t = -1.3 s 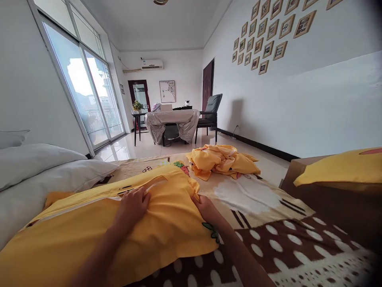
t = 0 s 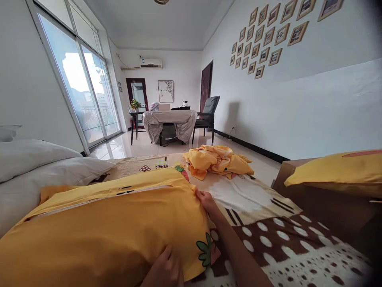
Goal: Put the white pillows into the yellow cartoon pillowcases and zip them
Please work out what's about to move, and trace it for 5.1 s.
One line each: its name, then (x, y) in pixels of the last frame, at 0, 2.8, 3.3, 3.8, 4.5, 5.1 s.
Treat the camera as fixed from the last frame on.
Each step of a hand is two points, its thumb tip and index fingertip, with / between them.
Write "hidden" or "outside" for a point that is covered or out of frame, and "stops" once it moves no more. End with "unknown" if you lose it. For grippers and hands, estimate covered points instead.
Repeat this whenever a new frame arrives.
pillow in yellow cartoon pillowcase: (113, 225) (107, 239) (127, 236) (143, 234) (137, 237) (141, 234)
right hand: (194, 189)/(194, 198) (189, 175)/(190, 177) unknown

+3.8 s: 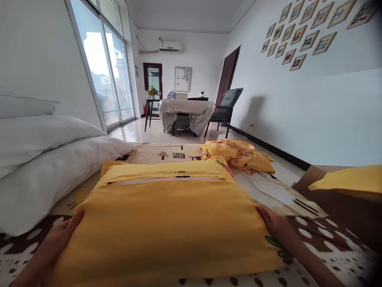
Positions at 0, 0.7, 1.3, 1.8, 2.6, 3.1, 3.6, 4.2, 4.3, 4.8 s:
right hand: (260, 205)/(258, 211) (210, 190)/(205, 179) (208, 173)/(208, 178) (196, 199)/(199, 193) (208, 184)/(212, 185) (196, 180)/(192, 171) (176, 186)/(170, 182) (156, 207)/(156, 187) (157, 209)/(156, 190) (203, 185)/(200, 180)

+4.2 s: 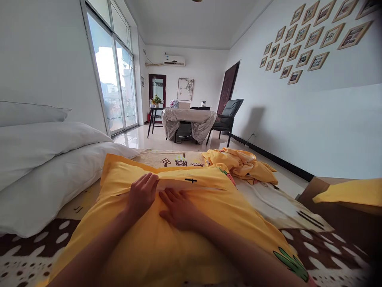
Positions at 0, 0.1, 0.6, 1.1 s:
left hand: (157, 180)/(157, 186) (159, 189)/(158, 196) (156, 203)/(150, 211) (156, 207)/(149, 214)
right hand: (161, 213)/(160, 194) (161, 215)/(160, 196) (205, 193)/(202, 188) (231, 188)/(227, 185)

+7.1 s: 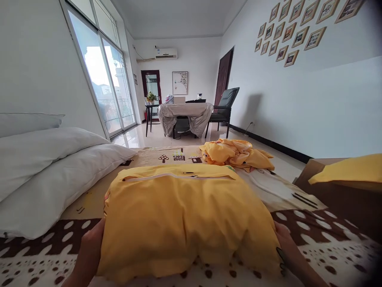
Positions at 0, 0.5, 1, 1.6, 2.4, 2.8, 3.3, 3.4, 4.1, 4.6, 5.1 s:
pillow in yellow cartoon pillowcase: (182, 209) (182, 216) (177, 214) (170, 206) (161, 207) stops
right hand: (262, 222)/(260, 230) (274, 225)/(274, 232) (247, 213)/(241, 204) (163, 205)/(161, 207) (127, 194)/(127, 197) (126, 196)/(126, 198) (123, 194)/(123, 198) (122, 193)/(122, 197) (122, 197)/(122, 198) (125, 194)/(125, 197) (130, 192)/(130, 195)

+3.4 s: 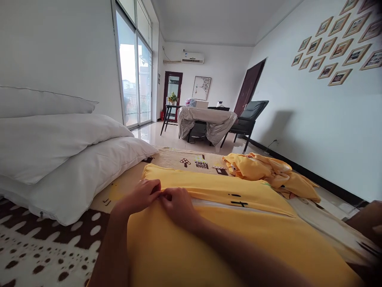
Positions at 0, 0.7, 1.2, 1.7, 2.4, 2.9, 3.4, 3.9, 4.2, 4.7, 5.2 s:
left hand: (162, 191)/(156, 196) (161, 191)/(156, 197) (163, 192)/(158, 197) (163, 191)/(157, 198) (174, 187)/(171, 193) (173, 186)/(171, 193) (170, 195)/(174, 198) (172, 194)/(171, 201) (171, 195)/(171, 201) (168, 196)/(169, 201) (170, 194)/(168, 200)
right hand: (162, 196)/(160, 201) (164, 202)/(162, 203) (166, 199)/(165, 202) (171, 197)/(170, 200) (179, 200)/(175, 200) (182, 196)/(182, 201) (181, 195)/(179, 199) (181, 196)/(179, 199) (182, 196)/(181, 200) (197, 197)/(196, 201) (216, 198)/(214, 202)

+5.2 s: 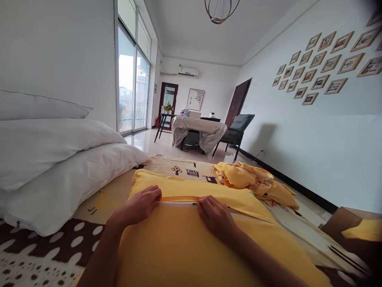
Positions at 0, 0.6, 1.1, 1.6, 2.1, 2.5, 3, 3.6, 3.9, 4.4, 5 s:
pillow in yellow cartoon pillowcase: (196, 230) (213, 232) (211, 230) (212, 231) (211, 233) (211, 234) (211, 233) (209, 232) (207, 230) stops
left hand: (158, 199)/(156, 205) (195, 208)/(201, 208) (209, 206)/(213, 207) (206, 198)/(206, 205) (208, 200)/(206, 206) (212, 204)/(206, 210) (215, 203)/(206, 215) (216, 204)/(206, 214) (217, 204)/(207, 215) (217, 205)/(207, 217) (213, 203)/(208, 208)
right hand: (200, 204)/(199, 208) (204, 210)/(201, 214) (210, 214)/(206, 218) (215, 214)/(211, 215) (222, 212)/(221, 216) (218, 212)/(220, 218) (231, 214)/(233, 220) (258, 223)/(259, 228) (267, 224)/(266, 228) (273, 225)/(275, 230) (276, 223)/(274, 226)

